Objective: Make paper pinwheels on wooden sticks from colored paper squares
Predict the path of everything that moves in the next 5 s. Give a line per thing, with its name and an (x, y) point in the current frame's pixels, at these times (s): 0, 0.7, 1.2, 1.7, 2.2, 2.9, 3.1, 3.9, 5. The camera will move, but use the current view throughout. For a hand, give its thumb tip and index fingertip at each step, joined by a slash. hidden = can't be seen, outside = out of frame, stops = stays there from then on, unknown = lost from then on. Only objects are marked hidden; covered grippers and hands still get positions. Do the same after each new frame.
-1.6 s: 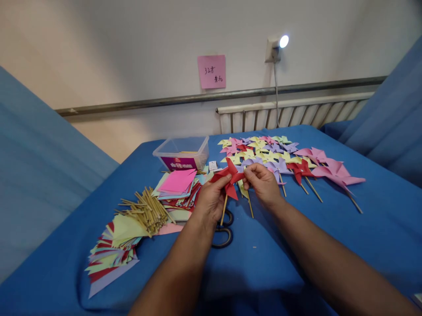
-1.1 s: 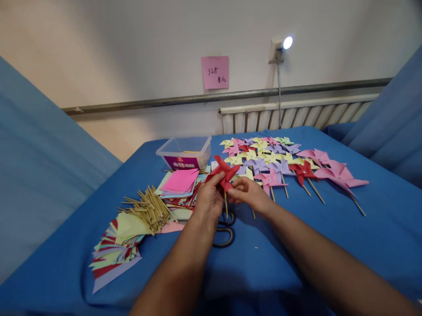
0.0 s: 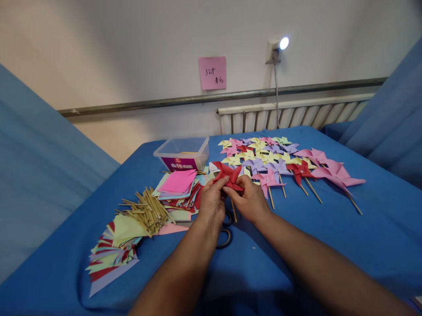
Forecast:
red paper pinwheel on a stick: (228, 176) (228, 177) (235, 179) (239, 175) (241, 173) (241, 175) (242, 173) (242, 174) (230, 175)
left hand: (230, 177)/(226, 176) (227, 176)/(224, 173) (235, 179)/(235, 176) (240, 180)/(240, 174) (240, 180)/(241, 176) (241, 180)/(239, 178) (244, 182)/(239, 178) (238, 179)/(235, 177) (231, 176)/(225, 173)
right hand: (226, 189)/(232, 186) (225, 190)/(233, 182) (236, 179)/(242, 182) (240, 175)/(241, 177) (242, 173)/(243, 175) (242, 174)/(243, 172) (244, 172)/(245, 171) (243, 174)/(243, 172) (228, 188)/(241, 173)

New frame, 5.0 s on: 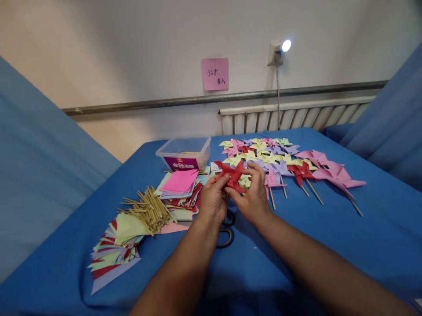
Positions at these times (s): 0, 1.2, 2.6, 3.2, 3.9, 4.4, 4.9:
red paper pinwheel on a stick: (232, 176) (230, 174) (229, 171) (225, 171) (229, 173) (285, 173) (287, 176)
left hand: (232, 176)/(227, 173) (229, 174)/(225, 170) (231, 173)/(228, 170) (227, 172)/(223, 169) (233, 172)/(228, 167) (236, 174)/(234, 171) (240, 179)/(238, 175)
right hand: (229, 188)/(242, 173) (224, 193)/(231, 189) (226, 190)/(232, 185) (226, 195)/(232, 186) (225, 197)/(234, 197) (288, 193)/(291, 201) (296, 194)/(297, 201)

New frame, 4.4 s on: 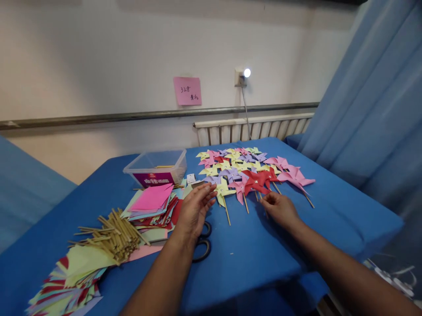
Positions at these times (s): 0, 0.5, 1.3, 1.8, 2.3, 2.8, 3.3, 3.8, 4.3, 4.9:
bright pink paper square: (152, 197) (152, 197) (152, 197) (152, 197) (157, 200) (167, 175) (207, 180) (212, 179) (206, 185) (205, 186)
left hand: (211, 187)/(210, 185) (215, 191)/(214, 188) (217, 195)/(214, 194) (191, 195)/(191, 192) (165, 210)/(162, 214) (163, 177)/(157, 179) (200, 188)/(200, 186) (196, 186)/(191, 177) (199, 186)/(202, 184) (205, 189)/(204, 185)
right hand: (260, 200)/(263, 206) (267, 199)/(269, 206) (219, 196)/(221, 204) (205, 201)/(209, 206) (202, 208)/(205, 212) (201, 202)/(205, 208) (227, 173)/(209, 189) (219, 181)/(220, 183) unknown

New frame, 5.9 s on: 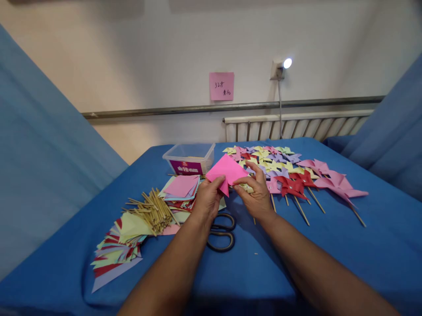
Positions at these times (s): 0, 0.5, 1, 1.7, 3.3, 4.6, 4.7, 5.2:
bright pink paper square: (228, 173) (230, 175) (231, 176) (232, 175) (237, 183) (230, 177) stops
left hand: (227, 176)/(223, 171) (233, 179)/(230, 174) (237, 180)/(234, 175) (239, 181)/(236, 176) (238, 185)/(234, 185) (232, 183)/(227, 182) (233, 183)/(228, 183) (236, 183)/(230, 186)

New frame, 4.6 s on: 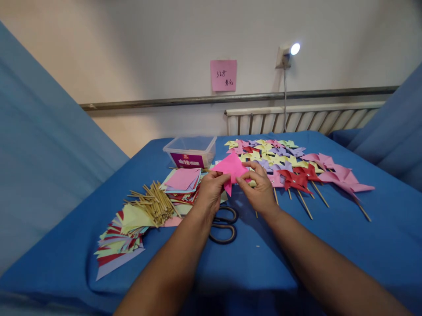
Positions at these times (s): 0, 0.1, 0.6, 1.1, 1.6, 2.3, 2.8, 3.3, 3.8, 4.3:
bright pink paper square: (231, 170) (231, 171) (232, 172) (232, 172) (233, 173) (241, 187) (240, 183) (239, 175) (234, 176) (230, 174)
left hand: (234, 176)/(228, 175) (235, 176)/(229, 176) (237, 176)/(231, 179) (238, 177)/(230, 181) (238, 177)/(231, 180) (238, 191)/(237, 183) (237, 188)/(236, 175) (240, 179)/(232, 179) (234, 177)/(230, 174) (230, 176)/(228, 170)
right hand: (238, 179)/(239, 183) (240, 178)/(241, 183) (241, 177)/(243, 183) (241, 178)/(243, 184) (241, 178)/(243, 184) (242, 183)/(242, 170) (239, 185)/(239, 173) (242, 175)/(246, 168) (242, 177)/(247, 163) (234, 185)/(231, 182)

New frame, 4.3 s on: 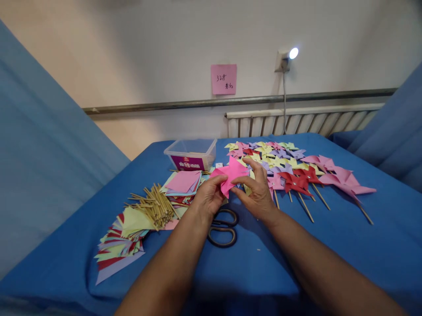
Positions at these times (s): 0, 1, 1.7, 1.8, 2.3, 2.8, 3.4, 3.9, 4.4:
bright pink paper square: (231, 176) (236, 177) (236, 178) (236, 178) (236, 179) (236, 180) (240, 187) (241, 191) (239, 178)
left hand: (231, 178)/(228, 173) (239, 181)/(235, 179) (240, 182)/(236, 179) (241, 182)/(237, 180) (241, 182)/(237, 180) (242, 182)/(238, 181) (240, 188)/(237, 182) (239, 196)/(238, 186) (242, 180)/(238, 179)
right hand: (234, 188)/(232, 184) (244, 182)/(245, 187) (244, 183)/(245, 186) (245, 183)/(246, 187) (242, 183)/(243, 187) (243, 183)/(245, 187) (245, 176)/(249, 166) (240, 191)/(239, 181) (242, 177)/(248, 174)

